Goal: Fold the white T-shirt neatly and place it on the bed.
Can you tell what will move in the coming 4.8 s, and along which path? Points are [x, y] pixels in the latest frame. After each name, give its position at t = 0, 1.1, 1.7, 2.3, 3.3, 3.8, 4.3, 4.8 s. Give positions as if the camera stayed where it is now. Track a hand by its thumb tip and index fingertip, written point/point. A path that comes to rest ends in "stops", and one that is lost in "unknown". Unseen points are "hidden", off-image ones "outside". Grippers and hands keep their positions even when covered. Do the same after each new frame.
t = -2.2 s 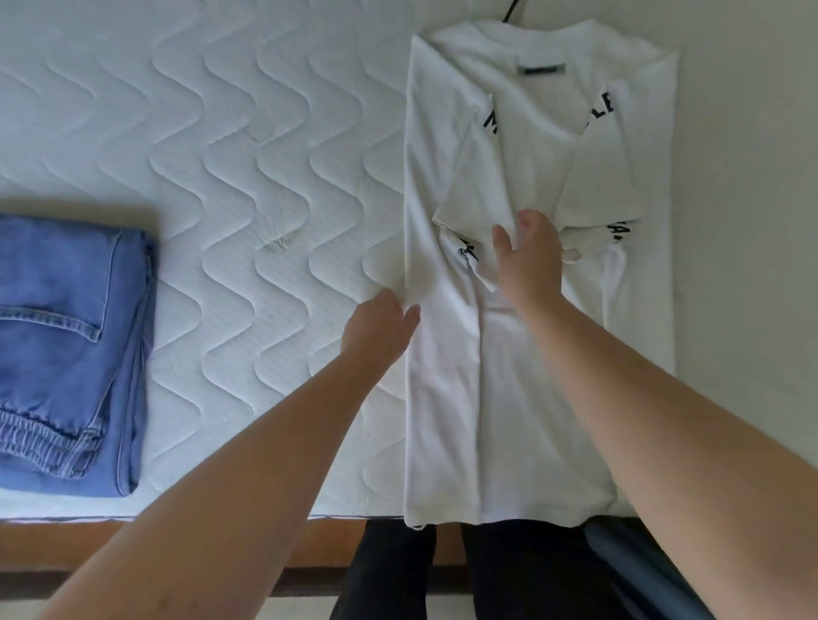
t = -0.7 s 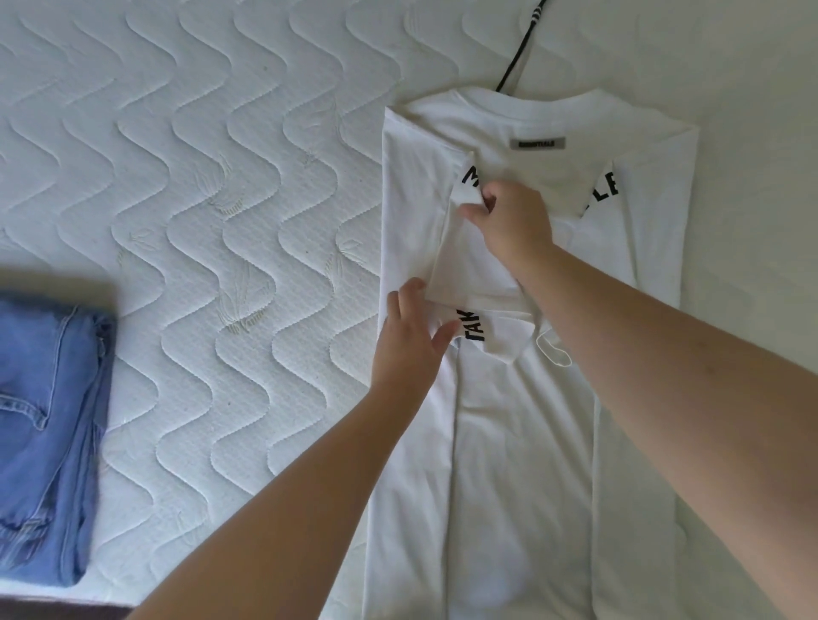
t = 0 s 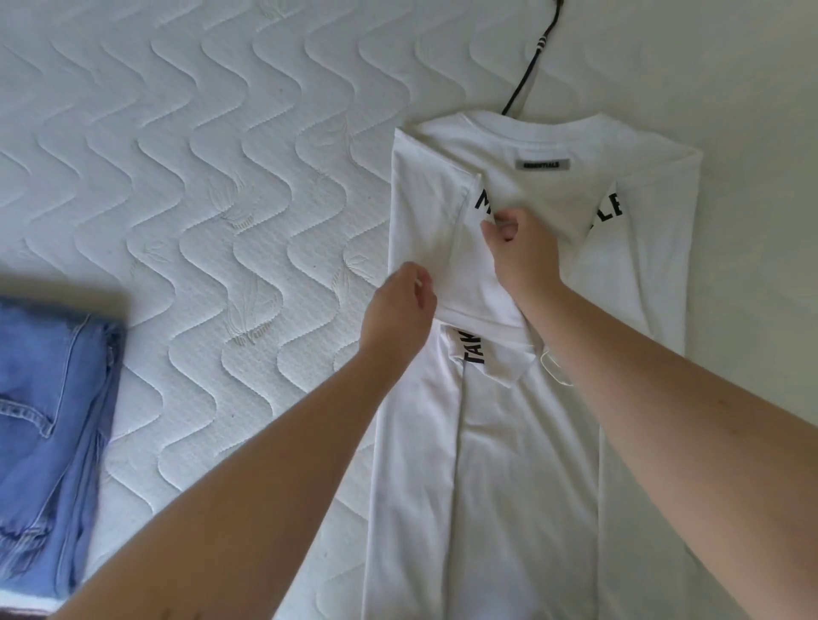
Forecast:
white T-shirt with black lettering: [530, 377] [533, 353] [530, 387] [525, 400] [528, 417] [529, 423] [543, 434] [542, 418]
left hand: [423, 282]/[427, 280] [418, 163]/[395, 182] [397, 313]/[394, 325] [415, 364]/[402, 364] [401, 566]/[397, 550] [397, 610]/[382, 601] [445, 616]/[441, 589] [633, 506]/[605, 486]
right hand: [485, 221]/[494, 219] [475, 232]/[496, 250] [487, 312]/[505, 324] [512, 363]/[501, 389] [419, 574]/[425, 578] outside [531, 578]/[533, 578] [657, 487]/[668, 504]

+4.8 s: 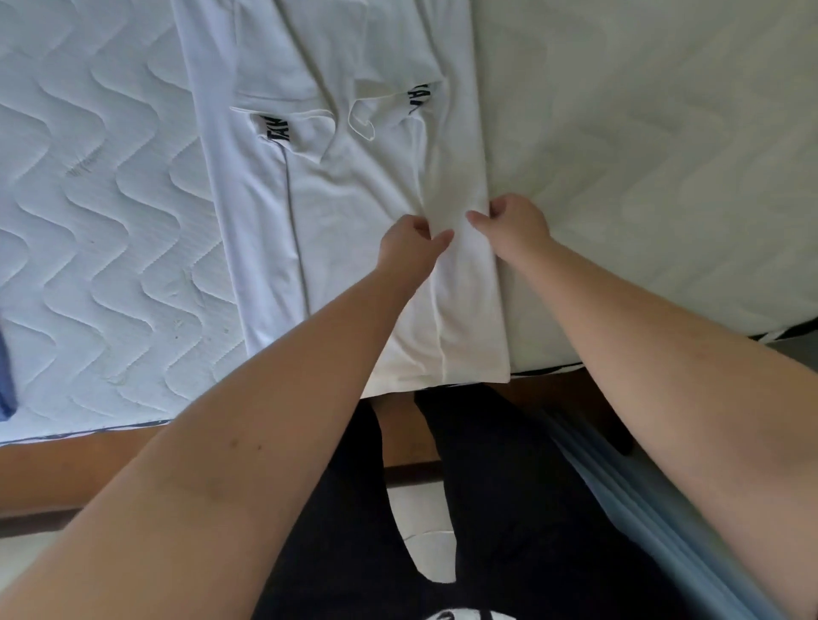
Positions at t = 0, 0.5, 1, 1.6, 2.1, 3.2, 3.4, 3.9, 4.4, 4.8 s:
white T-shirt with black lettering: [355, 173] [354, 180] [355, 186] [349, 191] [350, 185] [332, 160] [322, 162] [264, 286] [248, 453] [298, 254]
left hand: [446, 232]/[433, 231] [441, 298]/[433, 297] [450, 356]/[441, 360] [325, 371]/[304, 362] [301, 401]/[311, 385] [276, 378]/[281, 369] [281, 368]/[275, 356] [166, 521]/[217, 440] [102, 586]/[147, 496] [189, 275]/[208, 268]
right hand: [469, 216]/[480, 228] [471, 280]/[487, 283] [474, 343]/[486, 330] [433, 356]/[449, 331] [427, 361]/[434, 341] [472, 352]/[461, 340] [480, 345]/[466, 332] [515, 418]/[499, 398] [482, 536]/[516, 496] [474, 256]/[443, 258]

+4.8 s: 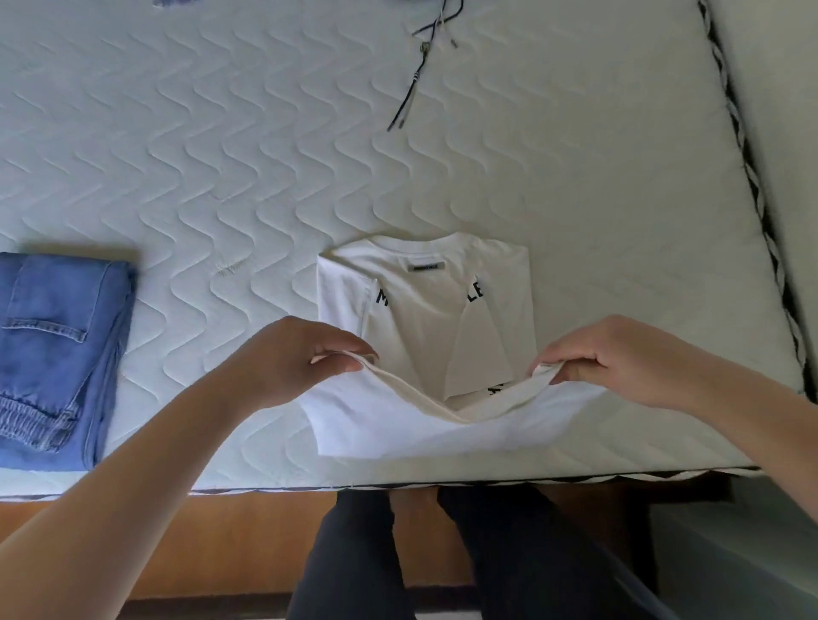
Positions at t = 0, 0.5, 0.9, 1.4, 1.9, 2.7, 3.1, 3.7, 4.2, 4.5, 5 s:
white T-shirt with black lettering: [435, 358] [428, 328] [428, 332] [428, 330] [429, 331] [413, 113] [406, 235] [408, 248] stops
left hand: [356, 363]/[374, 360] [354, 261]/[362, 257] [356, 247]/[359, 248] [357, 241]/[357, 240] [370, 254]/[359, 244] [281, 100]/[248, 89] [332, 294]/[345, 284] [297, 308]/[298, 305] [316, 297]/[308, 301] [319, 299]/[310, 306] [387, 309]/[388, 318]
right hand: [554, 373]/[531, 372] [496, 257]/[491, 253] [478, 240]/[482, 244] [478, 240]/[485, 238] [476, 253]/[489, 239] [549, 101]/[521, 92] [497, 320]/[478, 295] [524, 319]/[524, 322] [493, 308]/[498, 316] [491, 304]/[502, 307] [521, 298]/[514, 313]

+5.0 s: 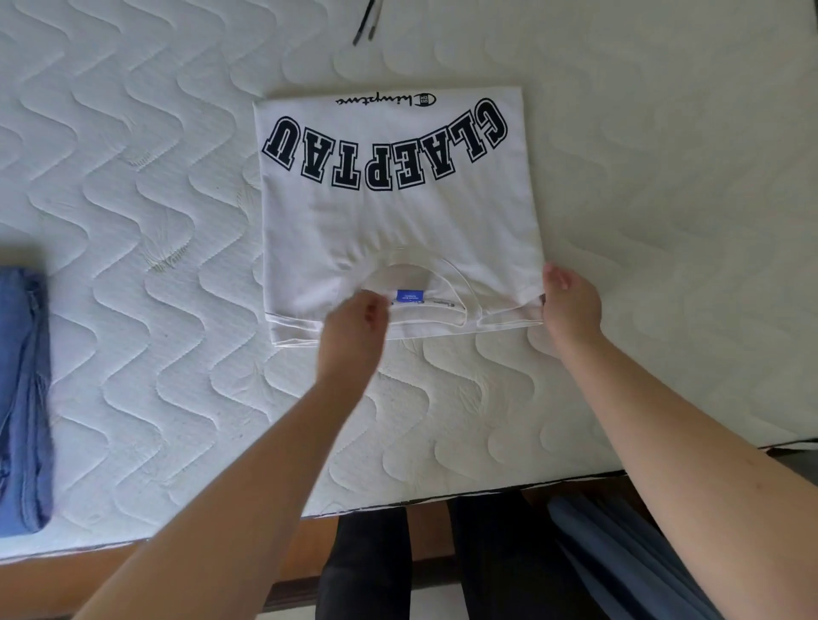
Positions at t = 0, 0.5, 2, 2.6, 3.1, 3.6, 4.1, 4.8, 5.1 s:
white T-shirt with black lettering: [400, 215] [396, 214] [396, 214] [397, 216] [392, 231] [336, 290] [286, 301] [271, 296] [280, 316]
left hand: [379, 298]/[381, 308] [457, 299]/[450, 306] [339, 318]/[335, 320] [284, 296]/[271, 310] [272, 321]/[268, 320] [179, 298]/[180, 296] [160, 293]/[155, 287] [129, 340]/[119, 332] [123, 401]/[128, 396]
right hand: [546, 265]/[537, 284] [531, 269]/[533, 281] [449, 284]/[456, 284] [514, 277]/[526, 290] [492, 321]/[498, 333] [349, 434]/[363, 437] [221, 432]/[231, 437] [228, 424]/[238, 439] [173, 343]/[178, 342]

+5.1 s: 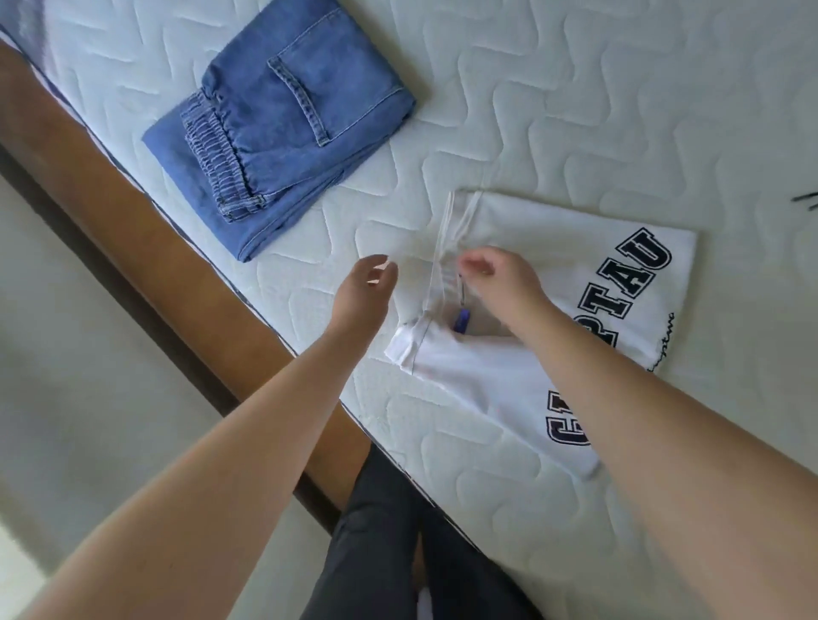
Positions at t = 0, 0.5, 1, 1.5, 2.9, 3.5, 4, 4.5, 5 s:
left hand: [393, 264]/[386, 256] [425, 360]/[389, 351] [421, 358]/[403, 361] [453, 362]/[451, 346] unknown
right hand: [459, 266]/[456, 264] [488, 218]/[492, 188] [484, 229]/[496, 205] [500, 237]/[522, 227] unknown

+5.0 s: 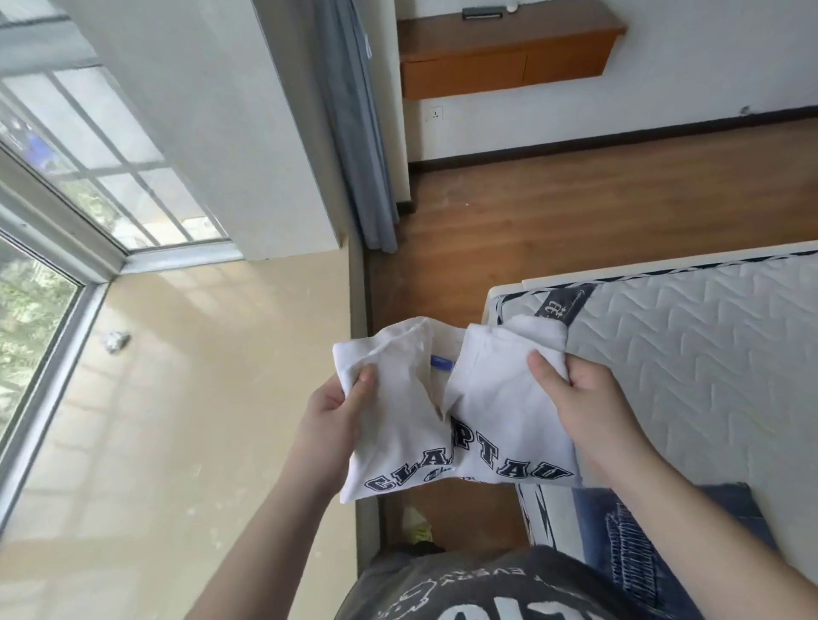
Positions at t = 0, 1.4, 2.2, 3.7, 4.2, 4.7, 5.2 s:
white T-shirt with black lettering: [458, 412] [506, 110] [579, 92] [656, 235] [643, 245] [624, 305] [615, 365]
left hand: [372, 367]/[391, 383] [477, 71]/[481, 93] [594, 59]/[598, 77] [725, 241]/[715, 244] [711, 259]/[710, 258] [695, 316]/[696, 323] [706, 409]/[711, 416]
right hand: [529, 354]/[530, 378] [560, 90]/[550, 115] [611, 96]/[590, 115] [615, 248]/[617, 241] [600, 255]/[596, 250] [580, 324]/[568, 321] [559, 410]/[559, 412]

